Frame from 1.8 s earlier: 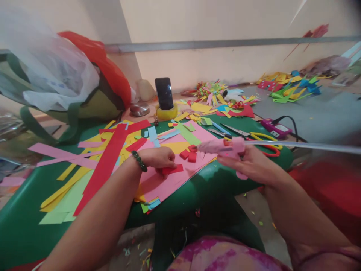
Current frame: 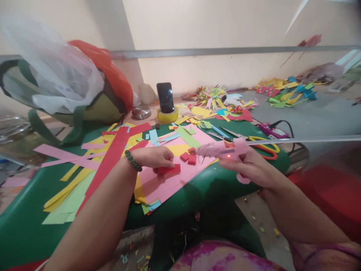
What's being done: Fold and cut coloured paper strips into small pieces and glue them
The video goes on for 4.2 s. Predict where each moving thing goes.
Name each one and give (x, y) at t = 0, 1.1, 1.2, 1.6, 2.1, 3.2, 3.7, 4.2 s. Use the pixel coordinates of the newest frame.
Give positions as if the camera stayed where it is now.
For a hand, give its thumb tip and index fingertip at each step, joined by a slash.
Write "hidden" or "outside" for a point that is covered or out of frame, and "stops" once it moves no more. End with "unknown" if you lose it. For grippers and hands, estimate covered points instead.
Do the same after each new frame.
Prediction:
pink hot glue gun: (225, 150) (222, 131) stops
small red paper piece: (168, 170) (185, 146) (188, 147) (193, 147) (193, 147) (199, 146) (203, 153) (207, 159)
left hand: (177, 170)/(168, 169) (191, 152)/(184, 151) (192, 152)/(184, 152) (192, 152)/(189, 152) (192, 152)/(191, 153) (184, 143)/(184, 145) (147, 146)/(145, 145) (143, 149)/(138, 149)
right hand: (217, 160)/(219, 161) (199, 157)/(190, 156) (192, 159)/(186, 161) (192, 148)/(198, 151) (192, 146)/(199, 147) (199, 142)/(205, 138) (191, 149)/(187, 144) (198, 140)/(192, 135)

